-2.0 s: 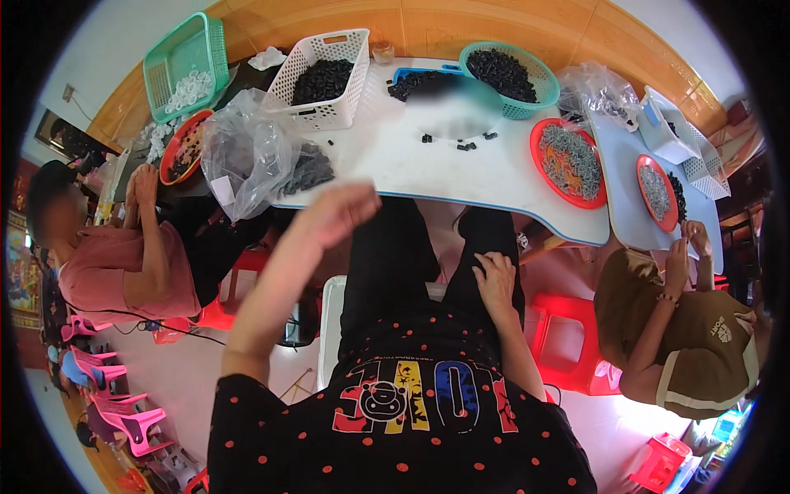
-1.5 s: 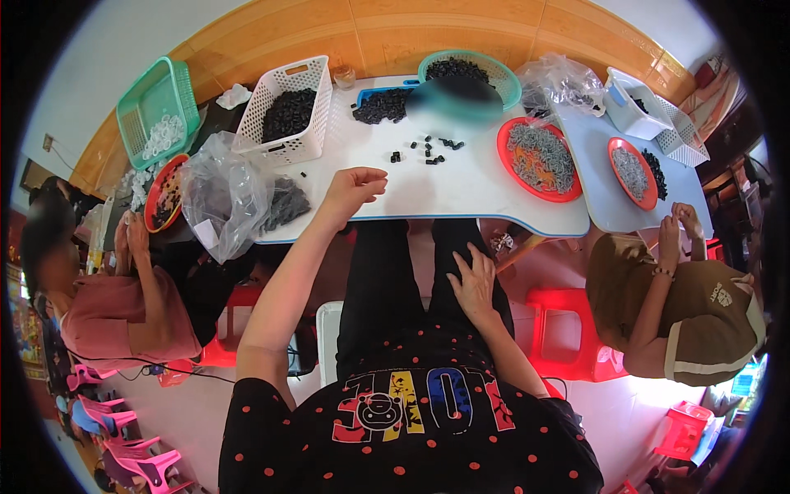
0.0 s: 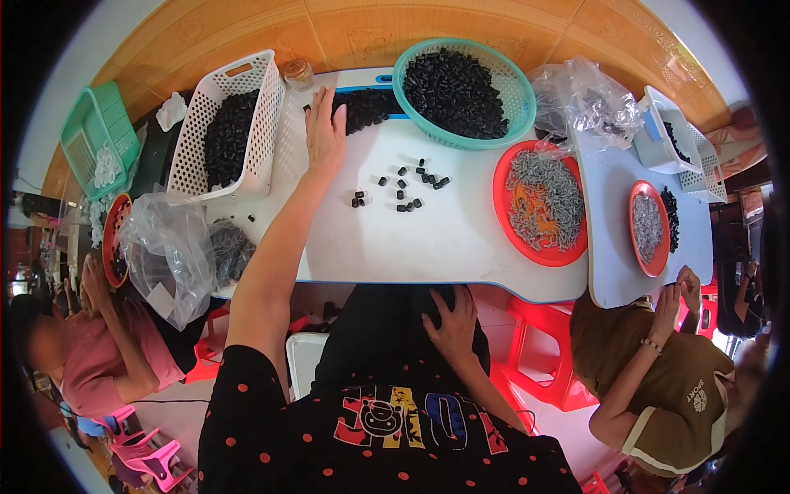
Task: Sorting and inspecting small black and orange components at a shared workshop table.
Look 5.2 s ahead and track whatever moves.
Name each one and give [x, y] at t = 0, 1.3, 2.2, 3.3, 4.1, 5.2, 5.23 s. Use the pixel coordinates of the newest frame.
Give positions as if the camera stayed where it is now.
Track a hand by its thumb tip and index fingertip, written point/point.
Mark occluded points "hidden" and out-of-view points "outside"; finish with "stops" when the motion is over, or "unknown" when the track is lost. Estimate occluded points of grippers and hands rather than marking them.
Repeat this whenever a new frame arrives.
heap of small black plastic parts: hidden hidden [458, 86] [357, 202] [356, 196] [359, 204] [359, 204]
left hand: [345, 125]/[328, 103] [340, 150]/[317, 134] [449, 223]/[461, 204] [351, 174]/[377, 161] [388, 189]/[387, 170] [314, 152]/[303, 139] [315, 152]/[305, 139]
right hand: [426, 329]/[430, 306] [455, 111]/[462, 84] [459, 83]/[463, 81] [401, 150]/[404, 143] [394, 190]/[391, 173] [405, 170]/[405, 157] [403, 172]/[403, 157]

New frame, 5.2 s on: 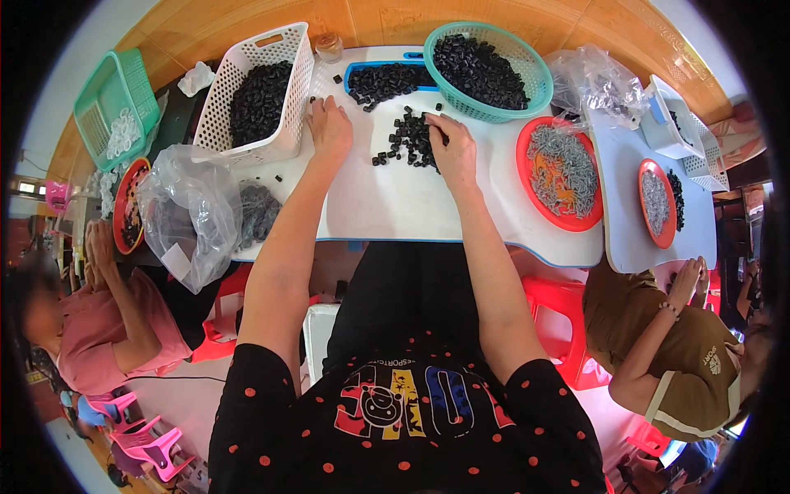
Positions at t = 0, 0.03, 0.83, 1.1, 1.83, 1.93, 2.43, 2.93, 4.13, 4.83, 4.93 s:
handful of small black plastic parts: hidden hidden hidden hidden hidden hidden hidden [505, 93] [422, 146] hidden hidden
left hand: [337, 125]/[326, 113] [338, 125]/[328, 113] [333, 123]/[326, 108] [347, 126]/[348, 110] [353, 145]/[358, 131] [342, 150]/[346, 137] [352, 142]/[356, 130] [415, 173]/[423, 152] [433, 192]/[408, 148] [426, 189]/[405, 148] [422, 188]/[402, 148]
right hand: [430, 139]/[429, 127] [428, 140]/[427, 128] [422, 151]/[423, 126] [429, 143]/[435, 117] [432, 135]/[423, 114] [444, 101]/[439, 83] [468, 114]/[476, 89] [483, 95]/[486, 88] [415, 167]/[413, 151] [404, 169]/[404, 148] [403, 166]/[403, 146]

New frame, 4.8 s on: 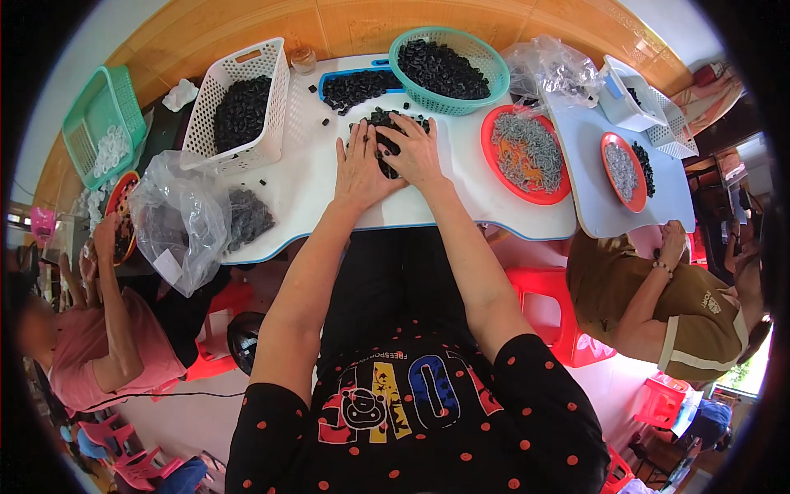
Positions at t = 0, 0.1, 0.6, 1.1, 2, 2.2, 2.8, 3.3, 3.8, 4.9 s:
small black plastic housing: hidden hidden hidden hidden hidden hidden [326, 121] [326, 121] [326, 121] [304, 118]
left hand: [401, 180]/[377, 143] [397, 180]/[375, 143] [395, 180]/[372, 145] [388, 174]/[370, 145] [351, 157]/[344, 139] [335, 157]/[329, 142] [336, 158]/[332, 144] [320, 158]/[320, 145] [319, 142]/[321, 142] [317, 141]/[314, 136]
right hand: [378, 163]/[377, 143] [377, 161]/[376, 141] [372, 160]/[371, 140] [376, 160]/[374, 140] [384, 150]/[381, 128] [396, 148]/[382, 127] [436, 142]/[432, 127] [445, 143]/[434, 143] [469, 272]/[467, 268] [529, 199]/[522, 184]

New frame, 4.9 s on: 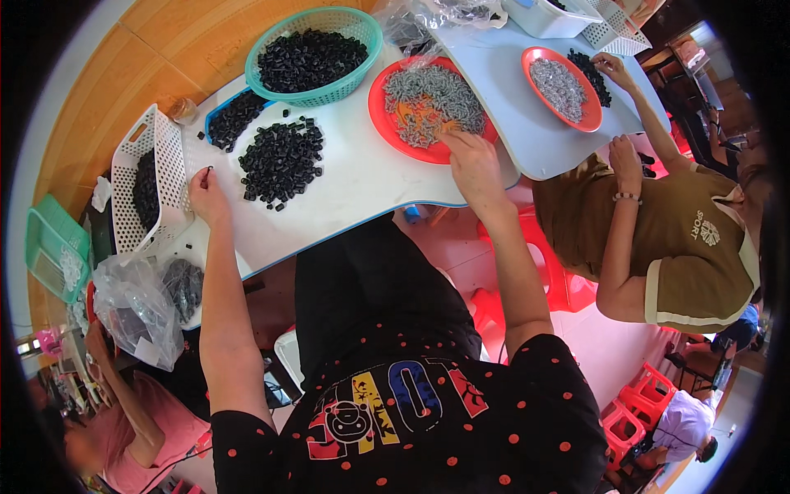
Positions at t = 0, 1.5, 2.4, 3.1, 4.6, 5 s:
small black plastic housing: [210, 168] [308, 298] [303, 297] [300, 300] [289, 312] [286, 318]
small metal spring: hidden hidden hidden [434, 103] [299, 302] hidden
left hand: [233, 182]/[229, 178] [334, 309]/[328, 299] [325, 305]/[321, 296] [313, 306]/[310, 297] [308, 320]/[299, 307] [308, 320]/[299, 308]
right hand: [450, 161]/[437, 148] [455, 149]/[454, 141] [432, 111]/[434, 108] [442, 124]/[443, 119] [312, 313]/[298, 305] [312, 331]/[292, 312]

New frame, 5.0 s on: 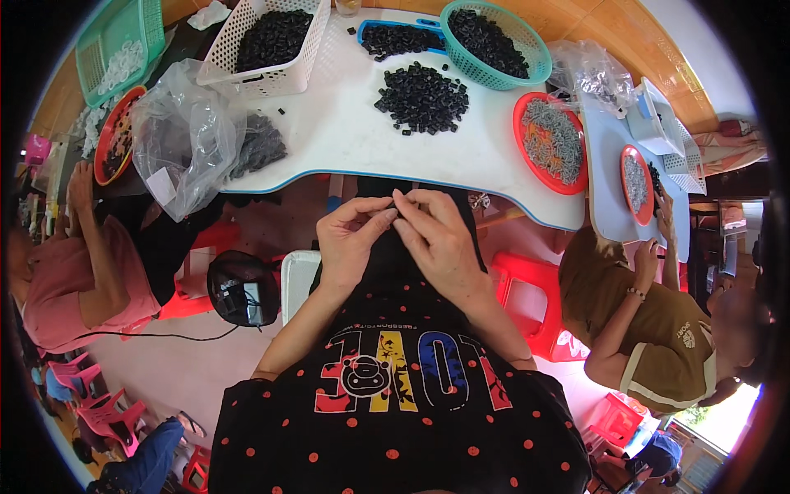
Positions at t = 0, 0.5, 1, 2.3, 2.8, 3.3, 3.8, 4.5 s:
small black plastic housing: [395, 207] [382, 204] [370, 204] [381, 222] [385, 217] [384, 229] [395, 231] [393, 130]
small black plastic insert: [406, 132] [406, 132] [416, 120] [377, 234] [380, 231] hidden hidden hidden
left hand: [387, 229]/[386, 213] [375, 223]/[374, 211] [361, 226]/[359, 212] [371, 243]/[375, 225] [371, 230]/[376, 219] [374, 243]/[378, 242] [374, 234]/[379, 236] [382, 142]/[382, 135]
right hand: [392, 240]/[391, 209] [417, 147]/[415, 140] [415, 143]/[415, 138] [387, 241]/[388, 234] [387, 241]/[391, 225] [385, 255]/[379, 228] [402, 240]/[390, 215] [425, 223]/[424, 210]

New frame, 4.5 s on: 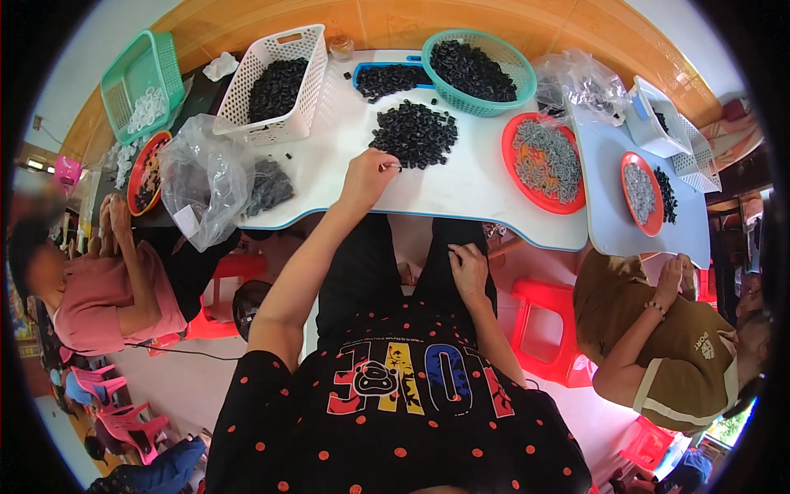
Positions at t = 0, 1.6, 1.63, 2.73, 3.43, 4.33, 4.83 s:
small black plastic housing: [399, 169] [385, 167] [385, 166] [384, 167] [384, 168] [404, 195] [407, 214]
small metal spring: hidden hidden hidden hidden [535, 167] [474, 188] [410, 212]
left hand: [389, 181]/[389, 175] [392, 195]/[392, 186] [391, 194]/[392, 185] [382, 188]/[382, 180] [378, 184]/[377, 175] [387, 212]/[394, 203] [389, 230]/[396, 223]
right hand: [432, 253]/[431, 242] [528, 168]/[530, 163] [530, 168]/[532, 163] [523, 158]/[521, 156] [531, 164]/[525, 163] [475, 205]/[470, 196] [413, 230]/[410, 217]

